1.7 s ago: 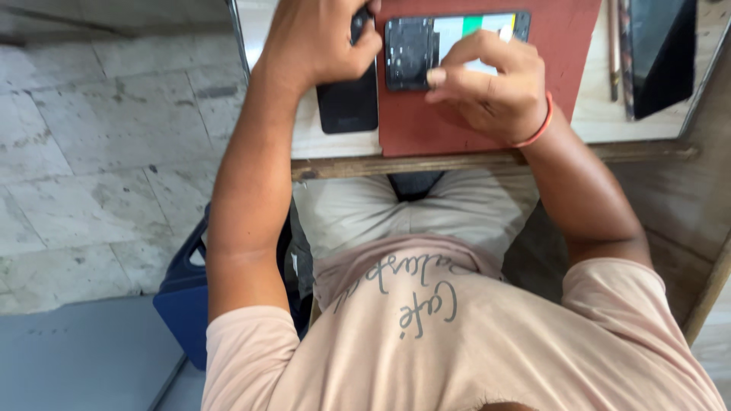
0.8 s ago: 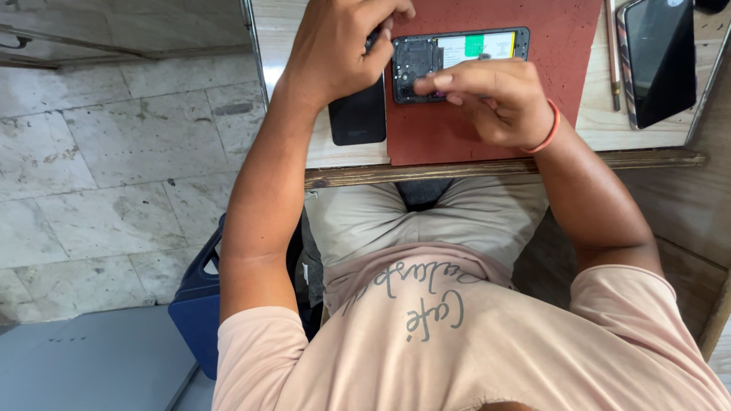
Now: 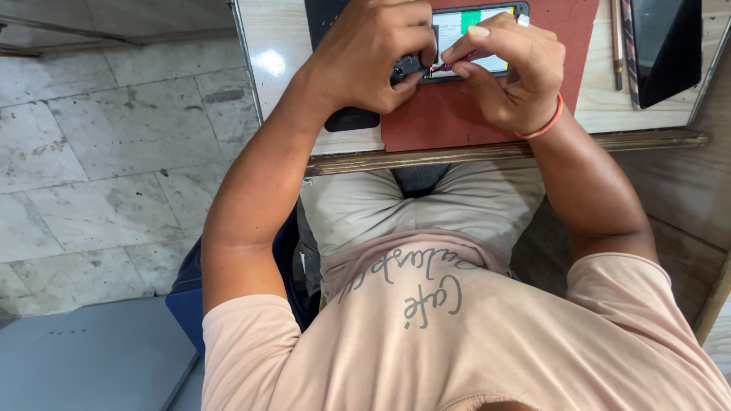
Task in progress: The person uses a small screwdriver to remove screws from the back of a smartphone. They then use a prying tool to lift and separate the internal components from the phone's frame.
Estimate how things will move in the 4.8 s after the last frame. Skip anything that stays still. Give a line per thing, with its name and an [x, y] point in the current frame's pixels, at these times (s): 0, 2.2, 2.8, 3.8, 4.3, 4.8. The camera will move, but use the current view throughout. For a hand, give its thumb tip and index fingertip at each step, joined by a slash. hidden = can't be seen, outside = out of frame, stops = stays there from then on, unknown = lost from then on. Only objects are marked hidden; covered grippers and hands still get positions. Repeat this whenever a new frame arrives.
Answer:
small purple screwdriver: [457, 62] [415, 58] [428, 54] [434, 56] [441, 36] [439, 31]
left hand: [410, 78]/[411, 63] [341, 7]/outside [338, 21]/[351, 6] [380, 14]/[387, 1] [400, 45]/[408, 26] [405, 54]/[416, 37]
right hand: [456, 57]/[471, 29] [446, 51]/[438, 54] [431, 56]/[428, 36] [435, 45]/[435, 32] [429, 55]/[441, 9] [434, 38]/[432, 0]

